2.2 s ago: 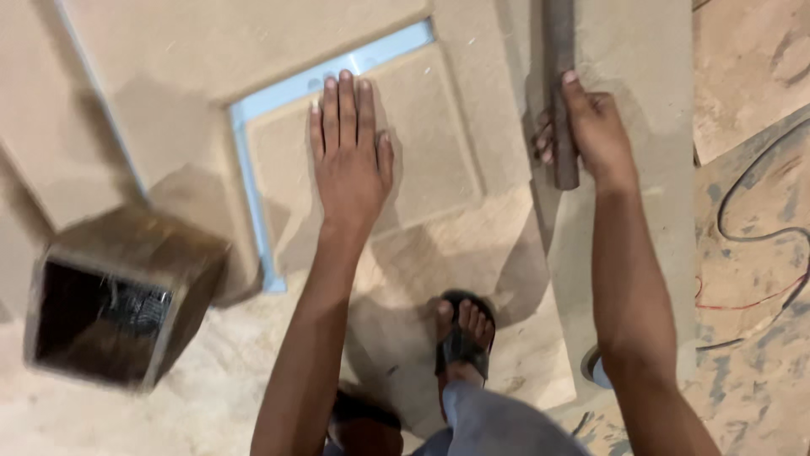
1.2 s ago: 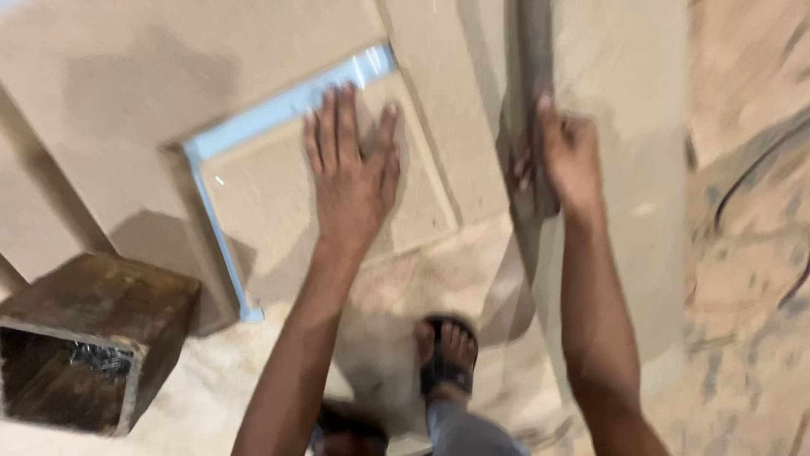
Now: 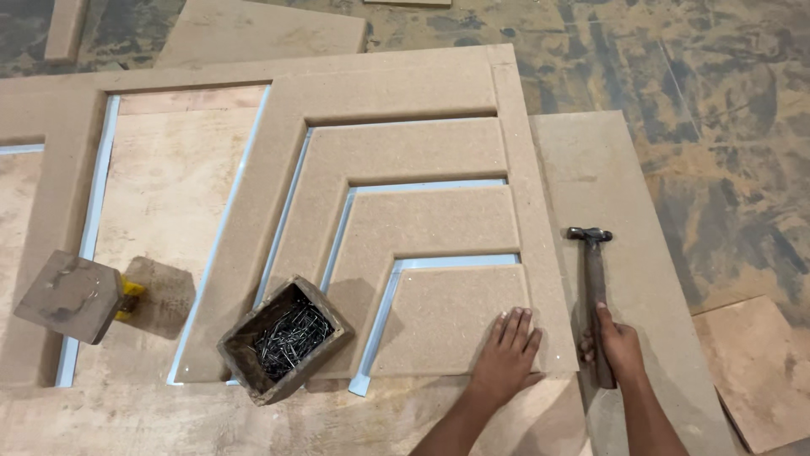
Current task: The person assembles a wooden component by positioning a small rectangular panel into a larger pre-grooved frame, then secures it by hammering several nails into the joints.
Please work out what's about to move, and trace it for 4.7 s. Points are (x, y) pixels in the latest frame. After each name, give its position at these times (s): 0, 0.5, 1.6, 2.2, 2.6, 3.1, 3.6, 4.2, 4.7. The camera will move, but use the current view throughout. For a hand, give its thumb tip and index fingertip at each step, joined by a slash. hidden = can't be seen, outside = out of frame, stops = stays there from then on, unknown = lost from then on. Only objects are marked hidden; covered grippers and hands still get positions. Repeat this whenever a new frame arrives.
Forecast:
ball-peen hammer with wooden handle: (595, 294) (599, 300) (618, 234) (567, 223) (589, 228) (581, 250) (583, 254) (567, 269) (553, 256)
left hand: (541, 375)/(537, 326) (544, 385)/(541, 338) (551, 374)/(530, 312) (540, 350)/(532, 314) (534, 344)/(527, 312) (502, 321)/(501, 294) (504, 325)/(498, 294) (493, 353)/(470, 316) (491, 345)/(469, 313)
right hand: (599, 301)/(587, 332) (606, 313)/(598, 345) (628, 239)/(631, 238) (584, 236)/(575, 225) (586, 243)/(596, 230) (572, 264)/(591, 244) (575, 272)/(591, 249) (557, 281)/(564, 262) (542, 267)/(550, 248)

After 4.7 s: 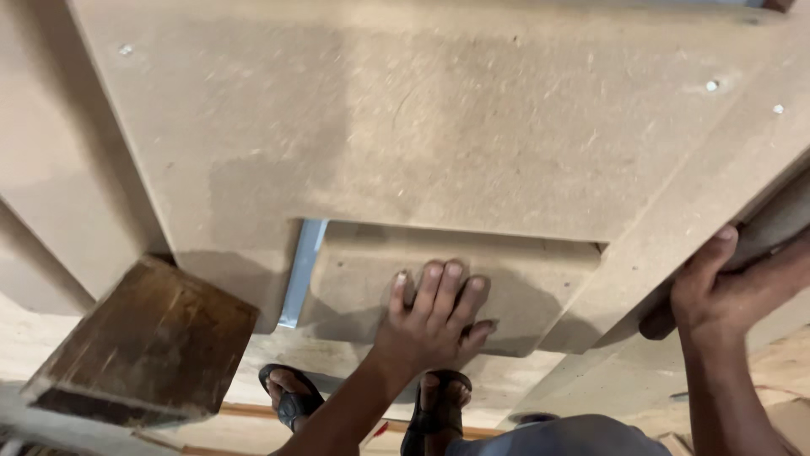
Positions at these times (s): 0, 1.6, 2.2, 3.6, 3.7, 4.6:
ball-peen hammer with wooden handle: (769, 228) (772, 270) (775, 298) (708, 408) outside (510, 451)
right hand: (709, 228)/(793, 197) (735, 290)/(809, 291) (718, 303)/(788, 313) (643, 421)/(669, 399) outside outside

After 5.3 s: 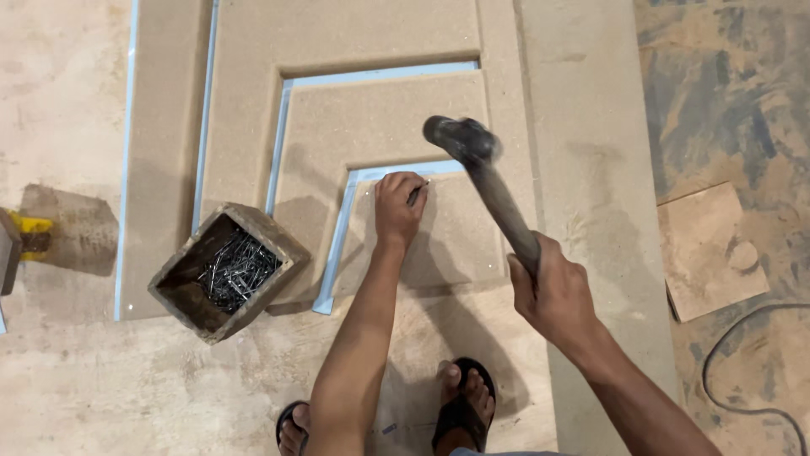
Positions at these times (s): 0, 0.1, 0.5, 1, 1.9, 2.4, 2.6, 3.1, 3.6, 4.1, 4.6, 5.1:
ball-peen hammer with wooden handle: (501, 205) (505, 219) (567, 193) (578, 171) (489, 178) (503, 174) (583, 234) (510, 203) (478, 212) (460, 192) (510, 185) (532, 187)
left hand: (426, 190)/(422, 185) (426, 192)/(421, 187) (421, 197)/(419, 182) (416, 221)/(413, 195) (419, 218)/(415, 192) stops
right hand: (513, 262)/(529, 241) (505, 267)/(521, 250) (530, 256)/(542, 243) (528, 234)/(540, 225) (505, 235)/(517, 224) (504, 243)/(516, 234) (508, 247)/(514, 237) (494, 248)/(502, 236) (493, 262)/(499, 248) (488, 266)/(497, 248) (508, 256)/(521, 248) (504, 261)/(519, 254)

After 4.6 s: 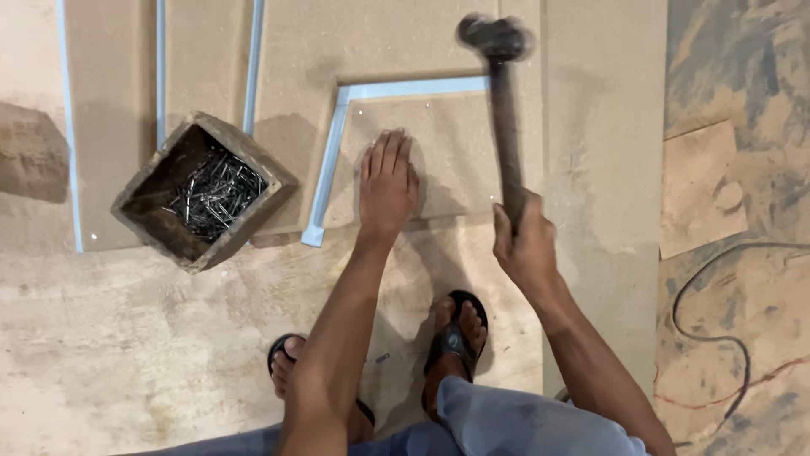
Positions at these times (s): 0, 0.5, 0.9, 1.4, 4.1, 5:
ball-peen hammer with wooden handle: (506, 129) (531, 132) (509, 130) (522, 147) (469, 144) (490, 149)
small steel nail: hidden hidden hidden hidden (273, 151) (332, 140)
left hand: (408, 163)/(406, 132) (410, 163)/(408, 132) (408, 162)/(406, 132) (409, 163)/(407, 132) (266, 139)/(263, 115) (335, 148)/(332, 138)
right hand: (499, 207)/(513, 198) (495, 212)/(511, 204) (492, 212)/(506, 203) (492, 218)/(507, 211) (448, 193)/(457, 198) (468, 198)/(478, 204)

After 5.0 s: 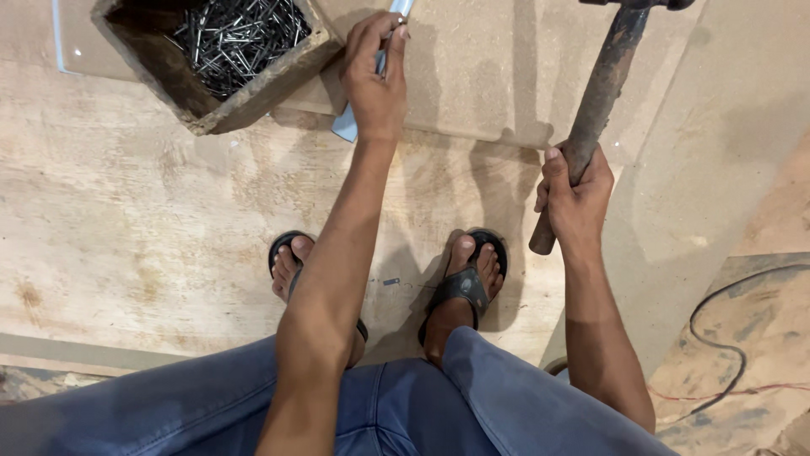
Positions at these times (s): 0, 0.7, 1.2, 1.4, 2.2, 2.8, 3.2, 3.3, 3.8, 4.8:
ball-peen hammer with wooden handle: (601, 91) (578, 99) (504, 67) (476, 80) (518, 53) (479, 72) (563, 106) (475, 79) (498, 66) (459, 85)
small steel nail: (402, 22) (408, 20) (407, 28) (405, 30) (405, 31) (411, 35) (411, 43) (409, 34) stops
left hand: (403, 34)/(402, 18) (409, 34)/(404, 21) (406, 38)/(402, 26) (407, 41)/(405, 25) (407, 43)/(405, 30) (408, 48)/(404, 35) (407, 49)/(402, 38) (405, 47)/(401, 35) (391, 56)/(389, 42) (281, 26)/(269, 5)
right hand: (550, 147)/(554, 156) (534, 158)/(541, 165) (518, 156)/(544, 125) (501, 149)/(524, 132) (517, 150)/(547, 129) (495, 146)/(521, 137) (516, 162)/(538, 143) (493, 150)/(516, 137) (504, 137)/(523, 127) (480, 135)/(497, 121)

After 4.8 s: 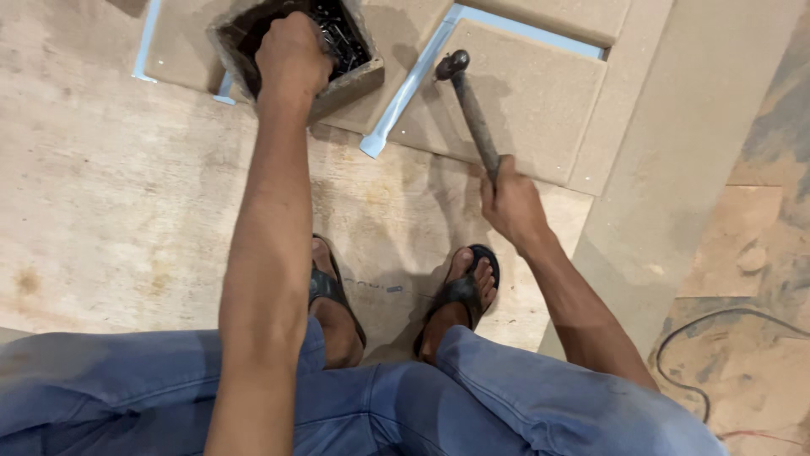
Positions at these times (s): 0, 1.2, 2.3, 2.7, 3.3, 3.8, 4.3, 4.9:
ball-peen hammer with wooden handle: (476, 124) (686, 126) (483, 119) (528, 138) (527, 131) (520, 136) (522, 124) (702, 247)
small steel nail: hidden hidden (396, 102) (394, 104) (397, 105) (397, 105) (451, 109) (504, 114)
left hand: (329, 65)/(321, 48) (345, 7)/(336, 35) (402, 109)/(398, 100) (397, 110)/(393, 103) (400, 110)/(396, 103) (398, 109)/(395, 104) (514, 71)/(491, 79) (497, 120)/(498, 113)
right hand: (491, 165)/(506, 156) (545, 171)/(559, 163) (483, 165)/(498, 157) (494, 178)/(504, 182) (498, 173)/(514, 163) (499, 180)/(514, 172) (523, 175)/(532, 172) (655, 255)/(670, 266)

